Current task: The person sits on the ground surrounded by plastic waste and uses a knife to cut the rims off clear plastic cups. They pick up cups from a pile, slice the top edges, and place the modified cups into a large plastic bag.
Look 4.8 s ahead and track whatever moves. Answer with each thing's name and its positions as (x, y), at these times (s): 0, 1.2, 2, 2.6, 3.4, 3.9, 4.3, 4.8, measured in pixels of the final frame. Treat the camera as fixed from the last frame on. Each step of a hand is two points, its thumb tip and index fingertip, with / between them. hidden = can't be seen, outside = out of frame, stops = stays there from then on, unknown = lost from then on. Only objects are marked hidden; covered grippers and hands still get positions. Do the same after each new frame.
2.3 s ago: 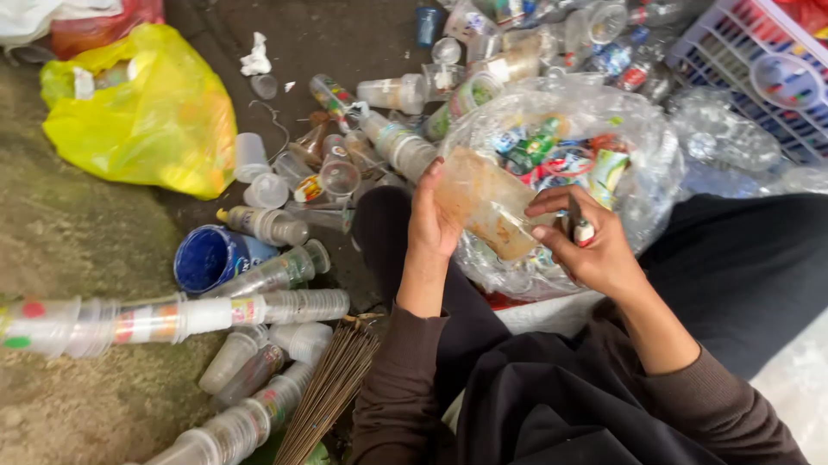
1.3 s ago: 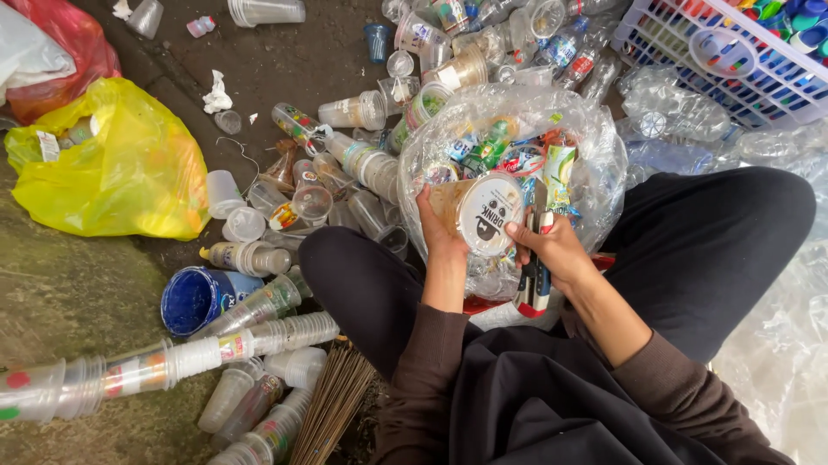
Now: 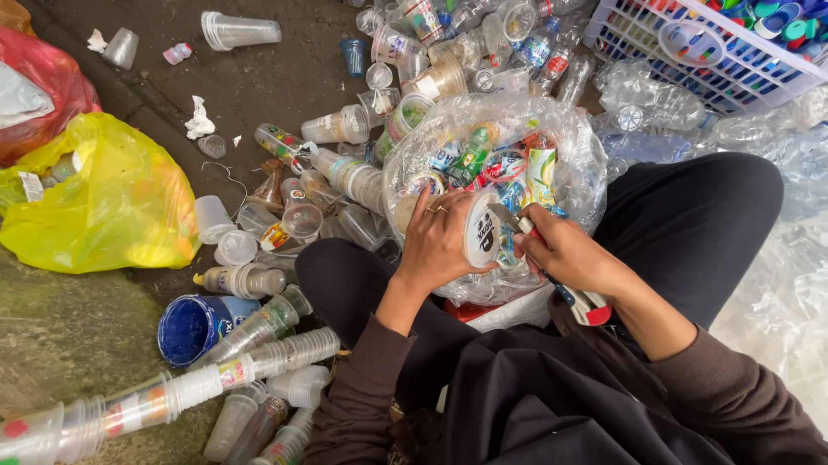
red and white utility knife: (554, 267) (596, 259) (576, 242) (548, 249) (560, 197) (558, 236) (539, 250) (541, 236)
brown-stained plastic cup: (453, 222) (440, 218) (453, 211) (516, 189) (471, 202) (453, 199) (450, 202) (466, 202)
left hand: (498, 260)/(475, 197) (499, 232)/(465, 194) (496, 253)/(457, 185) (513, 238)/(452, 188) (485, 221)/(459, 197) (447, 216)/(417, 193) (479, 198)/(433, 187) (488, 235)/(473, 175)
right hand: (518, 240)/(515, 240) (520, 252)/(516, 220) (524, 232)/(508, 205) (537, 209)/(518, 195) (544, 189)/(538, 176) (548, 189)/(541, 200) (548, 229)/(528, 240) (537, 237)/(527, 230)

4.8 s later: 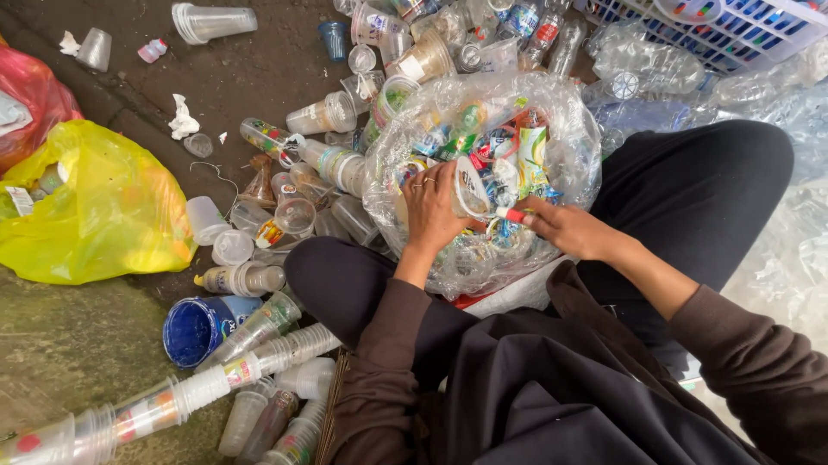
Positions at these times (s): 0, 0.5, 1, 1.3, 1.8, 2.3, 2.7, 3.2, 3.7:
red and white utility knife: (530, 220) (556, 206) (532, 213) (537, 224) (548, 226) (554, 192) (570, 152) (504, 214) (535, 200)
brown-stained plastic cup: (453, 190) (455, 195) (457, 203) (458, 194) (459, 191) (461, 204) (459, 228) (428, 228) (462, 208)
left hand: (477, 221)/(457, 161) (470, 220)/(456, 170) (457, 222)/(459, 179) (456, 217)/(457, 170) (483, 214)/(453, 159) (471, 228)/(456, 175) (480, 242)/(478, 189) (429, 187)/(424, 185) (433, 167)/(445, 159)
right hand: (525, 221)/(516, 214) (528, 216)/(535, 203) (526, 209)/(499, 191) (529, 205)/(506, 194) (536, 211)/(510, 191) (530, 191)/(511, 168) (530, 143)/(516, 120) (483, 226)/(484, 204) (505, 205)/(513, 197)

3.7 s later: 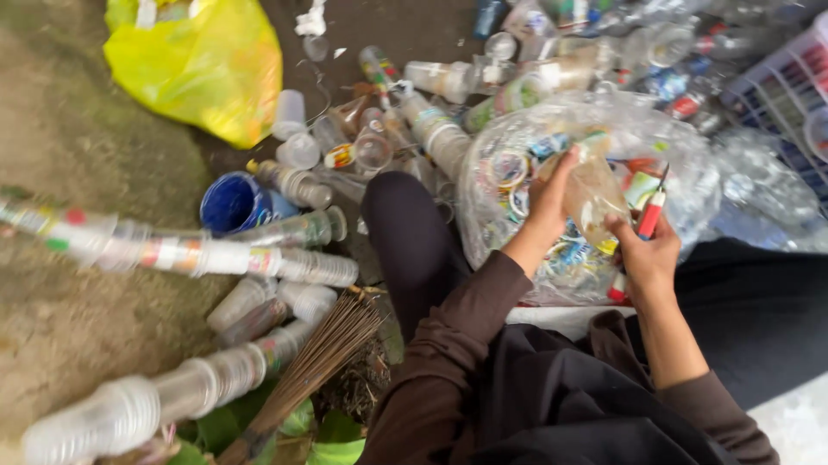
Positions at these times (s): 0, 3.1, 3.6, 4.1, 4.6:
red and white utility knife: (644, 230) hidden hidden hidden (769, 290)
brown-stained plastic cup: (595, 196) (257, 179) stops
clear plastic cup with orange-printed seal: (331, 142) (331, 142) (360, 154) (433, 95) (681, 245)
left hand: (568, 154)/(575, 156) (310, 151)/(298, 147) (370, 175)/(368, 173) (434, 154)/(431, 150) (670, 284)/(645, 280)

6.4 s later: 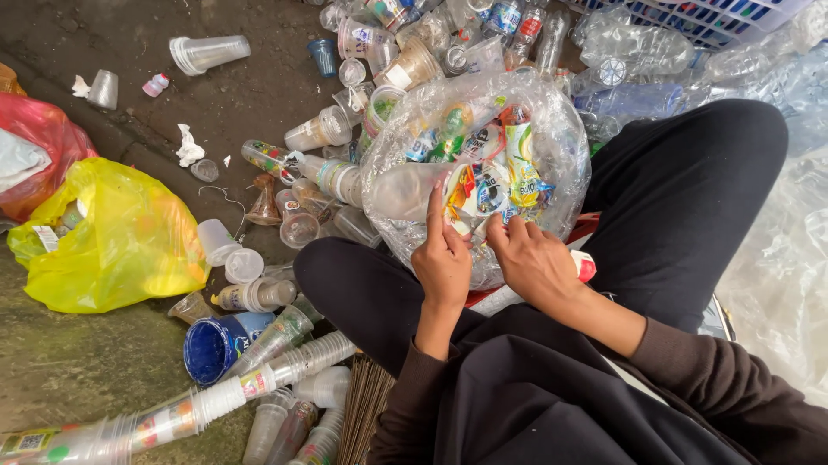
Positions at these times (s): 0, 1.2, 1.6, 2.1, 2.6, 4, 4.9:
red and white utility knife: (543, 252) (563, 230) (551, 233) (520, 227) (503, 240) (509, 224) (539, 206)
clear plastic cup with orange-printed seal: (430, 194) (447, 208) (443, 203) (449, 184) (441, 192) (449, 186) (443, 212)
left hand: (447, 222)/(441, 185) (459, 229)/(460, 180) (450, 219)/(450, 172) (496, 216)/(443, 216) (473, 223)/(461, 204) (469, 219)/(463, 225) (471, 238)/(476, 250)
right hand: (505, 237)/(501, 213) (517, 233)/(518, 199) (503, 231)/(485, 199) (516, 219)/(497, 192) (497, 250)/(492, 216) (505, 228)/(490, 203) (529, 212)/(514, 195)

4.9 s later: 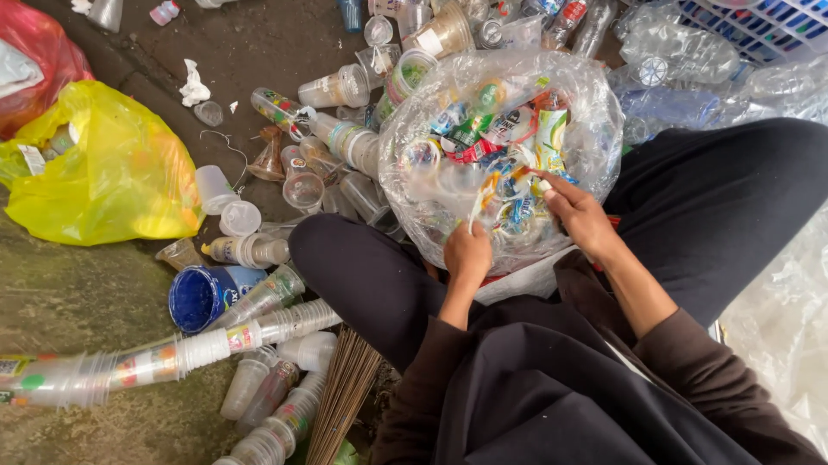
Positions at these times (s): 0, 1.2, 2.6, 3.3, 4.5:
red and white utility knife: (554, 198) (540, 242) (541, 198) (509, 233) (559, 214)
clear plastic cup with orange-printed seal: (455, 191) (455, 196) (485, 183) (439, 178) (445, 189)
left hand: (479, 222)/(482, 235) (482, 209)/(484, 214) (479, 206)/(437, 191) (454, 192)/(456, 195) (458, 212)/(460, 206)
right hand: (543, 201)/(530, 183) (529, 219)/(510, 199) (513, 203)/(523, 197) (508, 233)/(504, 226) (517, 219)/(518, 198)

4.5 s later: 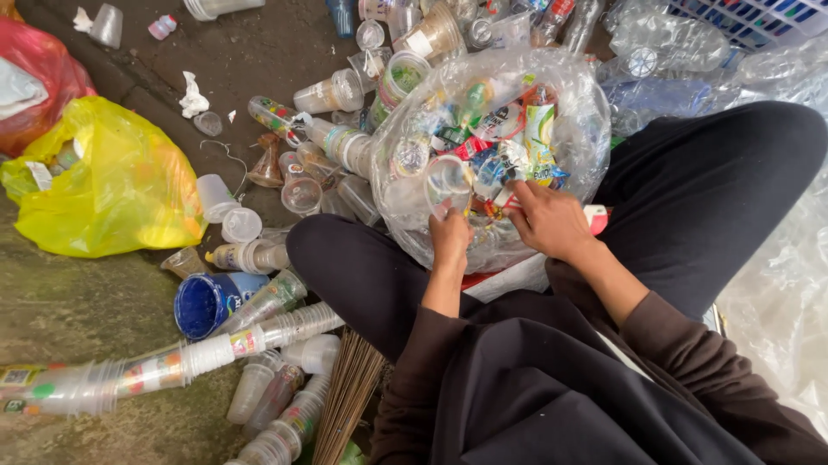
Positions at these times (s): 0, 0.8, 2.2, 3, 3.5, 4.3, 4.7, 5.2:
red and white utility knife: (550, 209) (563, 206) (539, 213) (525, 221) (513, 217) (517, 215) (538, 218) (583, 207)
clear plastic cup with orange-printed seal: (437, 189) (439, 165) (469, 173) (461, 173) (459, 175) (463, 176) (485, 217) (499, 235)
left hand: (451, 212)/(453, 206) (456, 203)/(442, 192) (494, 205)/(494, 201) (481, 202)/(483, 202) (473, 206)/(484, 205) (485, 205)/(492, 210) (473, 202)/(478, 206) (470, 193)/(476, 202)
right hand: (508, 216)/(509, 194) (536, 186)/(537, 163) (539, 190)/(523, 203) (527, 217)/(519, 226) (510, 218)/(512, 213) (518, 212)/(521, 223) (535, 214)/(529, 216) (527, 212)/(530, 192)

